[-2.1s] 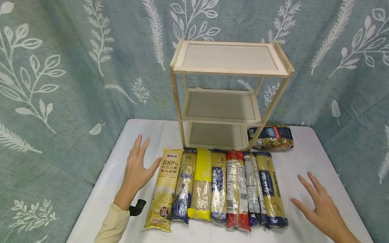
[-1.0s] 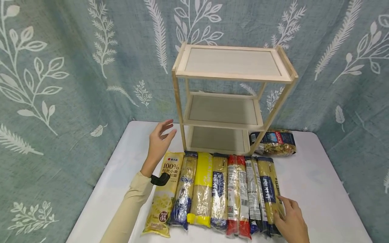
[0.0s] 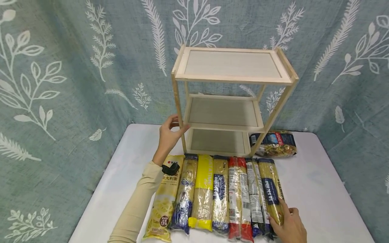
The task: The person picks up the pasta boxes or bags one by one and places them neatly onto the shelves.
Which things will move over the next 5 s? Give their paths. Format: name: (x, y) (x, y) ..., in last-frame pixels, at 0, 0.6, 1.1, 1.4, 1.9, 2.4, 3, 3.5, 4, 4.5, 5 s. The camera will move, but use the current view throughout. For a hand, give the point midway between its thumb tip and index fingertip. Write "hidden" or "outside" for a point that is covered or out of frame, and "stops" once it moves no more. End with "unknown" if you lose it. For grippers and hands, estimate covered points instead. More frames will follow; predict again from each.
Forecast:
yellow spaghetti bag with navy La Sicilia label: (272, 196) (275, 195) (286, 193) (298, 186) (320, 165) (331, 150) (335, 138) (338, 118) (327, 94) (304, 68) (281, 59)
right hand: (267, 208) (272, 204) (286, 203) (299, 195) (326, 177) (342, 161) (349, 147) (355, 130) (345, 103) (316, 73) (288, 61)

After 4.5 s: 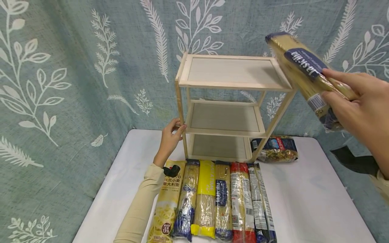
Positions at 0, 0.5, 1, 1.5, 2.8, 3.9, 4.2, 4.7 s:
yellow spaghetti bag with navy La Sicilia label: (305, 74) (282, 66) (271, 68) (271, 67) (274, 71) stops
right hand: (317, 79) (289, 68) (273, 70) (270, 69) (274, 100) (267, 154) (261, 165) (258, 180)

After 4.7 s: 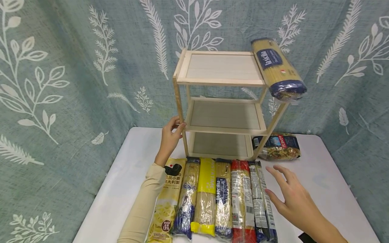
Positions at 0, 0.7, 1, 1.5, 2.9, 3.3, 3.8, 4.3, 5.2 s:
dark blue spaghetti bag with white printed back: (261, 199) (261, 199) (261, 199) (261, 198) (263, 197) (266, 195) (272, 196) (279, 196) (289, 193)
right hand: (257, 179) (251, 196) (250, 202) (248, 216) (253, 211) (259, 210) (271, 212) (278, 211) (291, 211)

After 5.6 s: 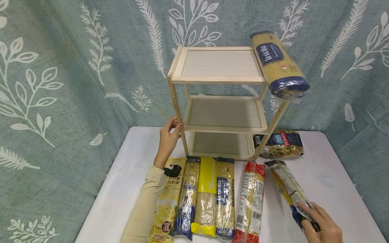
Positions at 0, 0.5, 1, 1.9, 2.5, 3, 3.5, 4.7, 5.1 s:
dark blue spaghetti bag with white printed back: (292, 192) (301, 181) (314, 170) (335, 148) (346, 117) (345, 77) hidden (240, 60) (241, 59)
right hand: (297, 209) (307, 199) (322, 189) (348, 167) (362, 140) (366, 99) unknown

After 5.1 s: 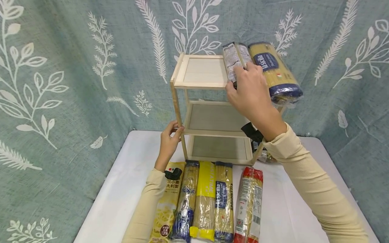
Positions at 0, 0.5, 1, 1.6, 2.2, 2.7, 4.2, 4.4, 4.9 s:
right hand: (223, 79) (226, 83) (250, 100) (256, 128) (252, 152) (248, 173) (229, 217) (231, 217) (235, 216)

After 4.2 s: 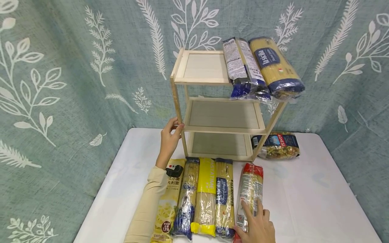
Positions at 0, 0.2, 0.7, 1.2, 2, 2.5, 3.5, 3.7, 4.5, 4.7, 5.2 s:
spaghetti bag with red ends: (250, 200) (250, 200) (250, 197) (256, 195) (281, 192) (293, 181) (325, 140) (334, 127) (342, 85) (334, 72) (299, 56)
right hand: (230, 213) (231, 213) (235, 212) (249, 212) (276, 210) (290, 196) (323, 154) (331, 141) (345, 98) (336, 85) (302, 67)

